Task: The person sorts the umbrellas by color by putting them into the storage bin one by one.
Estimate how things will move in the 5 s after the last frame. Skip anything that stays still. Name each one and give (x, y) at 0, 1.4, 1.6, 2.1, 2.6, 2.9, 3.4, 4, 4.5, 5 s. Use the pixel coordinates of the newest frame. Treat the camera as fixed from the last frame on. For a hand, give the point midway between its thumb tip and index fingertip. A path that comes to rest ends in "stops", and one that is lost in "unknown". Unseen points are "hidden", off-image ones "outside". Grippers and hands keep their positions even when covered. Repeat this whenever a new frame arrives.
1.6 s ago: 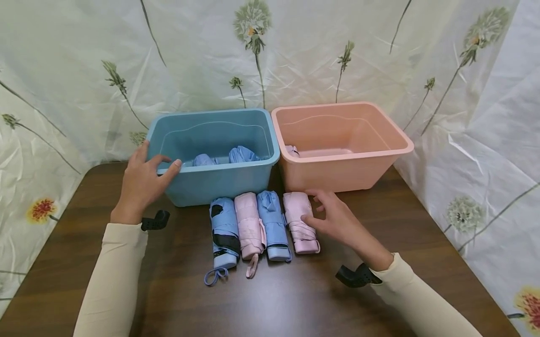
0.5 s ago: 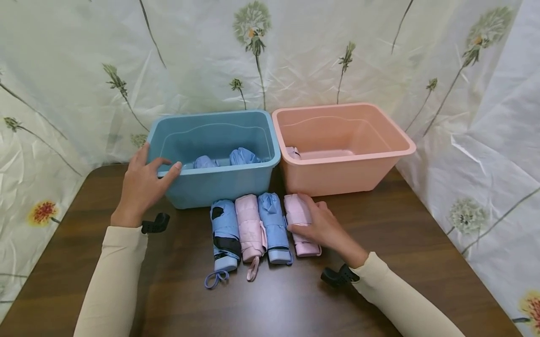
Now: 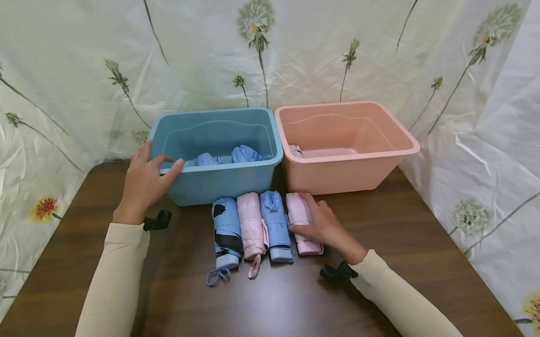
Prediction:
pink folded umbrella: (304, 223) (320, 219) (324, 217) (335, 214) (349, 197) (353, 182) (356, 157) (345, 127) (336, 118) (333, 128)
right hand: (304, 207) (321, 202) (326, 200) (336, 195) (349, 177) (352, 162) (354, 140) (345, 114) (339, 106) (336, 117)

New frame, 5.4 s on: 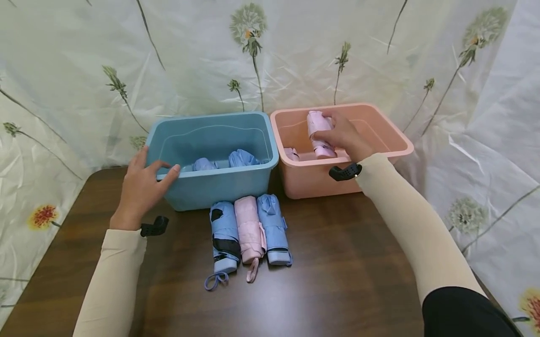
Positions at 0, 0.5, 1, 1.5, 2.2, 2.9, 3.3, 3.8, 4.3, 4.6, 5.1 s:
pink folded umbrella: (321, 135) (318, 140) (316, 143) (305, 154) stops
right hand: (326, 125) (324, 132) (324, 133) (327, 131) (329, 125) (324, 124) (323, 129) (316, 148) (302, 175) (294, 185) (289, 194)

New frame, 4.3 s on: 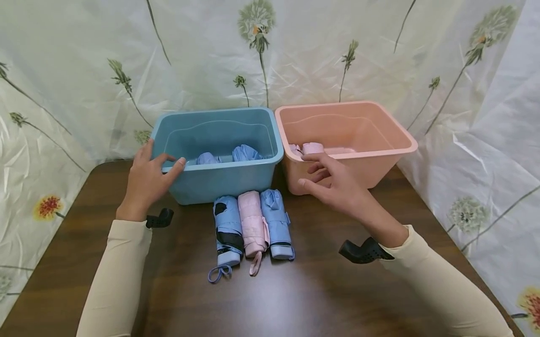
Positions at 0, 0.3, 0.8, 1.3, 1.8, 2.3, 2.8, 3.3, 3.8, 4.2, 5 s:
right hand: (310, 171) (301, 182) (296, 191) (291, 199) (286, 202) (282, 202) (280, 202) (278, 201) (277, 201) (281, 203) (286, 204)

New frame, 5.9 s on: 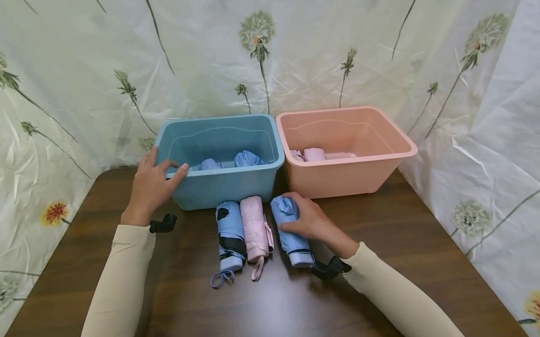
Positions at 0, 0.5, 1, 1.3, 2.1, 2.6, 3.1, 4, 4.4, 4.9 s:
blue folded umbrella: (291, 231) (287, 226) (283, 210) (273, 189) (245, 147) (234, 136) (232, 137) (226, 160) stops
right hand: (291, 208) (285, 202) (281, 183) (274, 163) (249, 123) (240, 114) (240, 117) (241, 132) (242, 130) (247, 129)

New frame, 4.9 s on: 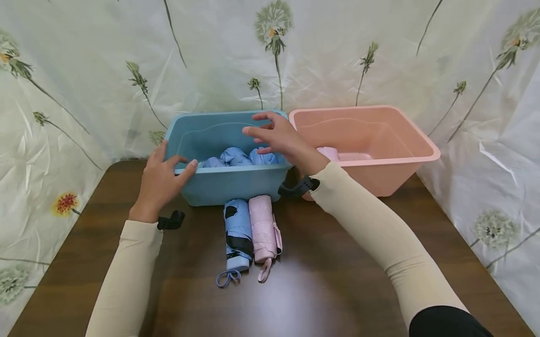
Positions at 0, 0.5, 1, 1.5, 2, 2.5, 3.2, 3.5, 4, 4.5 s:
pink folded umbrella with loop: (263, 228) (263, 228) (263, 228) (263, 228) (263, 228) (264, 228) (264, 229) (265, 229) (274, 234) (281, 232)
right hand: (260, 126) (270, 140) (281, 171) (282, 193) (280, 200) (273, 208) (265, 213) (268, 214) (277, 218) (284, 215)

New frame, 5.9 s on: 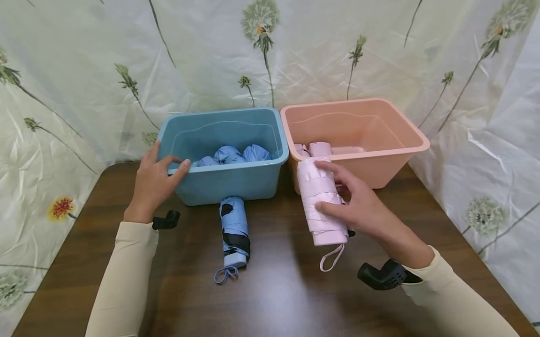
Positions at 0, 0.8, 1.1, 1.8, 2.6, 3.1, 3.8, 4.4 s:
pink folded umbrella with loop: (321, 201) (352, 128) (350, 118) (349, 129) (359, 147) stops
right hand: (324, 183) (358, 116) (358, 107) (358, 116) (355, 109) (321, 125) (254, 189) (233, 213)

